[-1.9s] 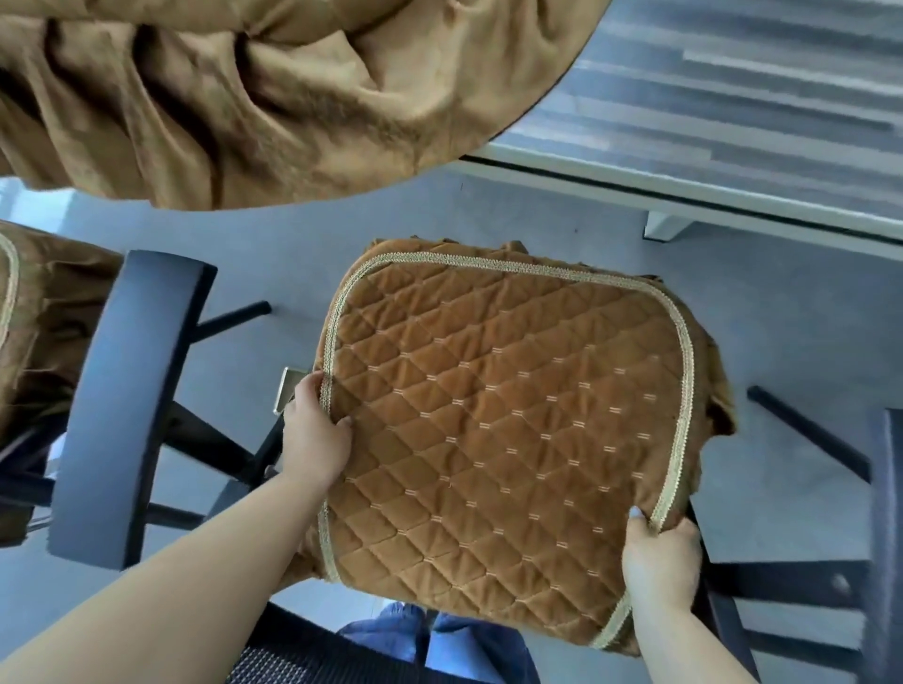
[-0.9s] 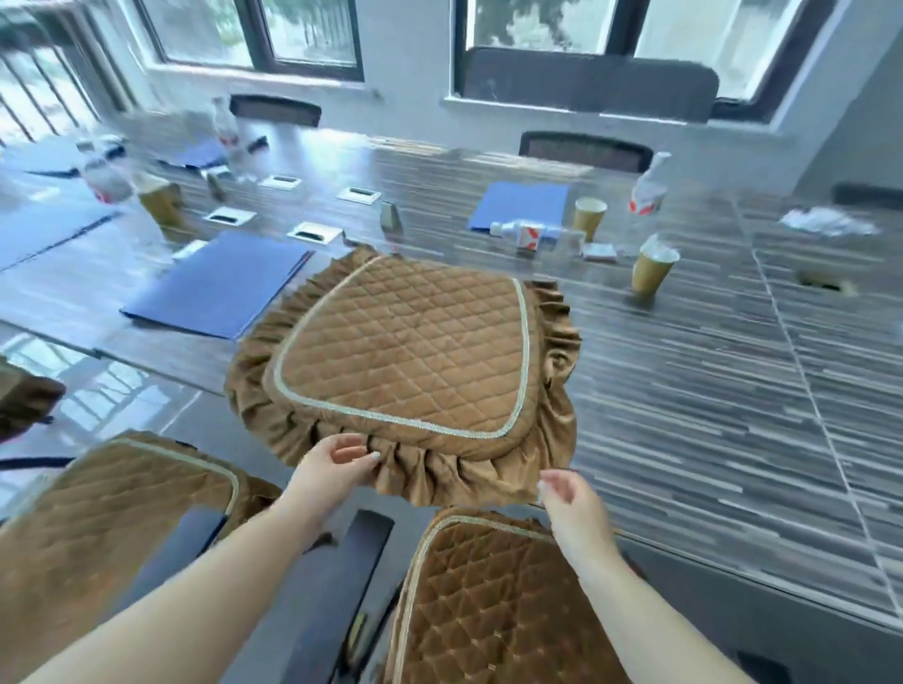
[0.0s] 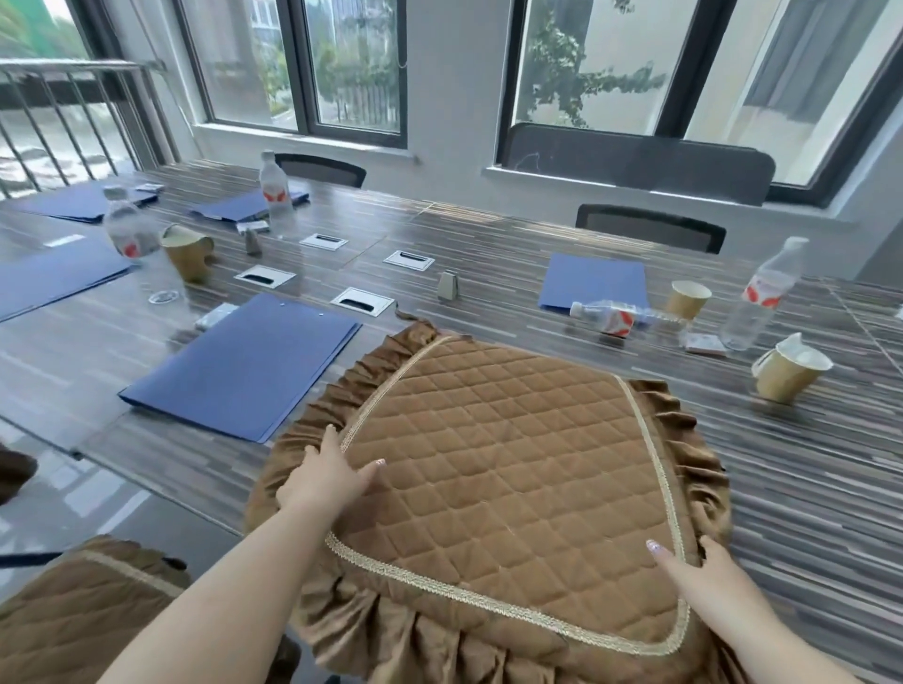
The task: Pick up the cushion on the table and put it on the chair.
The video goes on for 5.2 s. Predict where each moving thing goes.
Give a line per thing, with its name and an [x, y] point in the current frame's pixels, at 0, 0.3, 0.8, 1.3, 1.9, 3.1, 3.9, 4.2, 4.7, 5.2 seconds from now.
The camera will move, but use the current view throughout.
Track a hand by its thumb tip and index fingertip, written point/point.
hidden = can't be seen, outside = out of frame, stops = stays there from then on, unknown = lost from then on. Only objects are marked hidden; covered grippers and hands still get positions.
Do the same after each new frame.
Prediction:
brown quilted ruffled cushion: [501, 479] [519, 517] outside hidden hidden hidden hidden hidden hidden hidden
left hand: [379, 455]/[322, 425] [364, 454]/[339, 470] outside unknown
right hand: [645, 537]/[694, 535] [697, 565]/[745, 592] unknown

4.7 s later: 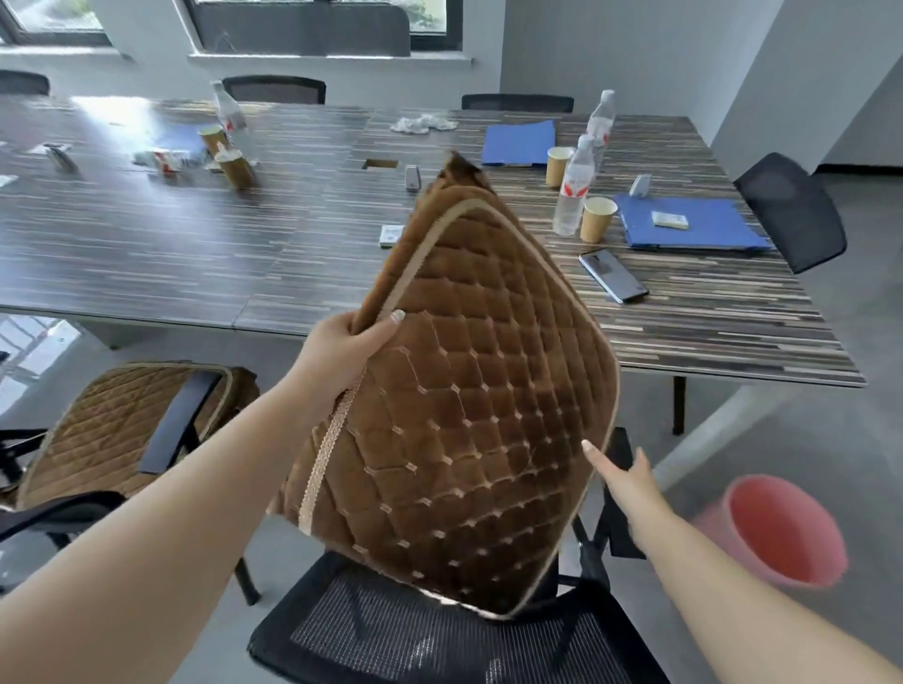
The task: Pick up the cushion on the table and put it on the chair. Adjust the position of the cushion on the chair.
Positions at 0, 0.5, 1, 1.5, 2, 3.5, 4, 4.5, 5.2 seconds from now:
brown quilted ruffled cushion: [473, 409] [458, 458] [463, 532] [470, 459] [471, 485] [476, 488] [473, 485] [469, 487] [443, 482]
left hand: [405, 313]/[399, 337] [329, 368]/[329, 388] [345, 477]/[337, 488] [375, 447]/[366, 447] [386, 483]/[369, 481] [393, 471]/[370, 473] [392, 470]/[381, 469] [390, 473]/[371, 468] [334, 440]/[331, 438]
right hand: [582, 440]/[638, 447] [594, 434]/[621, 442] [579, 498]/[599, 503] [558, 441]/[582, 440] [546, 483]/[567, 482] [550, 483]/[568, 487] [551, 476]/[558, 477] [541, 483]/[558, 475] [402, 441]/[405, 426]

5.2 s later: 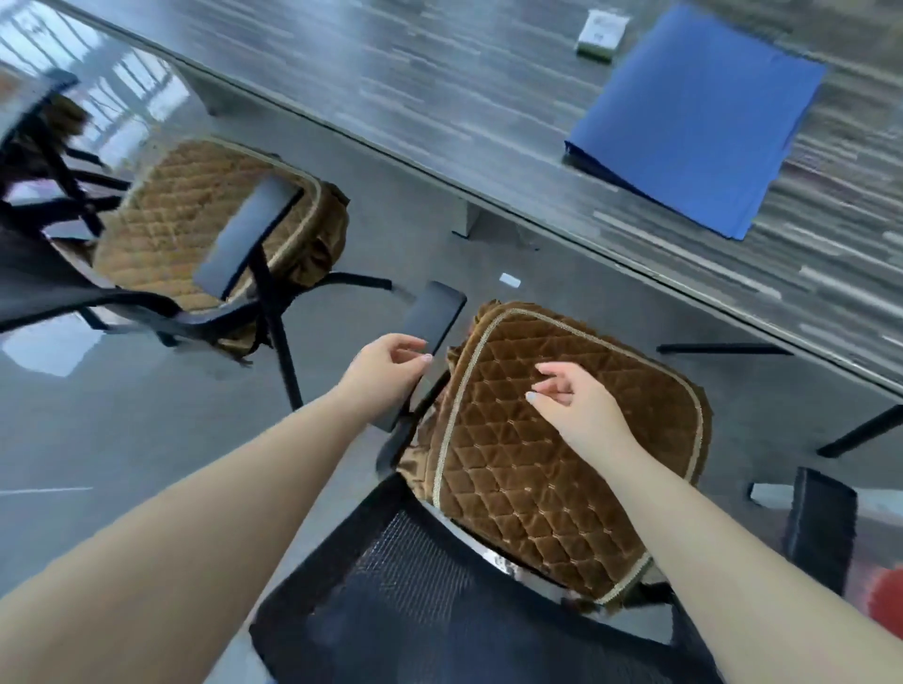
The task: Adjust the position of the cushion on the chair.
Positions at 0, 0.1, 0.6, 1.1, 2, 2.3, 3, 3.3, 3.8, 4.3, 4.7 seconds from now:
brown quilted ruffled cushion: [198, 228] [198, 228] [198, 228] [198, 228] [198, 228] [218, 232] [231, 235] [223, 228] [218, 210] stops
left hand: [431, 352]/[426, 343] [373, 342]/[370, 332] outside outside [104, 170]/[108, 173] [154, 193]/[153, 185] [160, 197]/[157, 178] [144, 191]/[148, 180] outside outside outside
right hand: [526, 393]/[534, 366] [483, 376]/[490, 351] [14, 370]/[47, 342] outside [216, 226]/[254, 227] [257, 250]/[303, 260] [272, 249]/[313, 262] [261, 241]/[304, 252] [25, 165]/[49, 172] outside outside

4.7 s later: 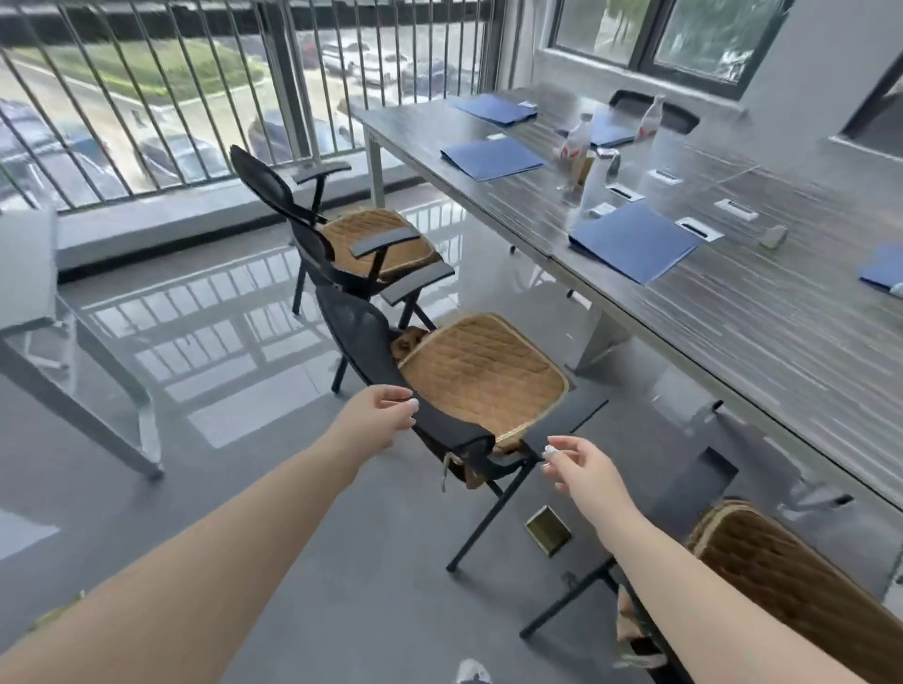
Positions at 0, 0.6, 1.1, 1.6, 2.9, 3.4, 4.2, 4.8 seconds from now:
brown quilted ruffled cushion: [483, 378] [483, 378] [483, 378] [475, 394] [480, 405] [509, 366] stops
left hand: [415, 400]/[415, 396] [405, 258]/[405, 260] [450, 286]/[449, 289] [455, 333]/[449, 322] [445, 324]/[439, 329] [352, 220]/[353, 231] [205, 127]/[211, 130] [270, 126]/[277, 132]
right hand: [549, 447]/[545, 441] [512, 354]/[511, 357] [522, 372]/[531, 384] [514, 412]/[543, 421] [499, 398]/[520, 407] [415, 251]/[426, 252] [267, 150]/[278, 148] [317, 160]/[317, 161]

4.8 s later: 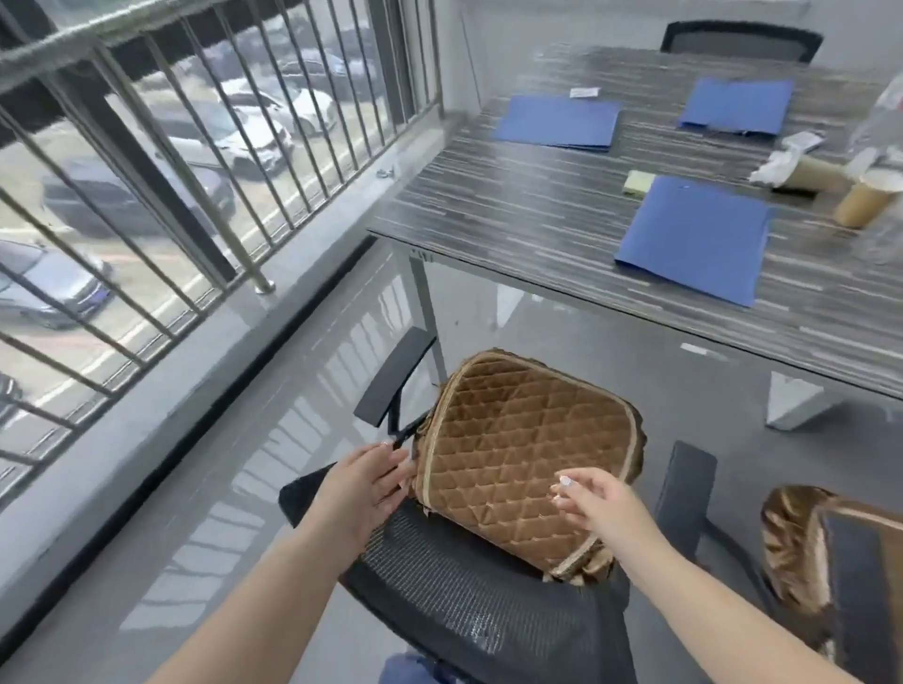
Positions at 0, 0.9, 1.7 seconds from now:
left hand: [390, 447]/[400, 442] [460, 426]/[440, 416] [447, 421]/[442, 413]
right hand: [563, 481]/[554, 477] [583, 482]/[617, 479] [597, 484]/[619, 500]

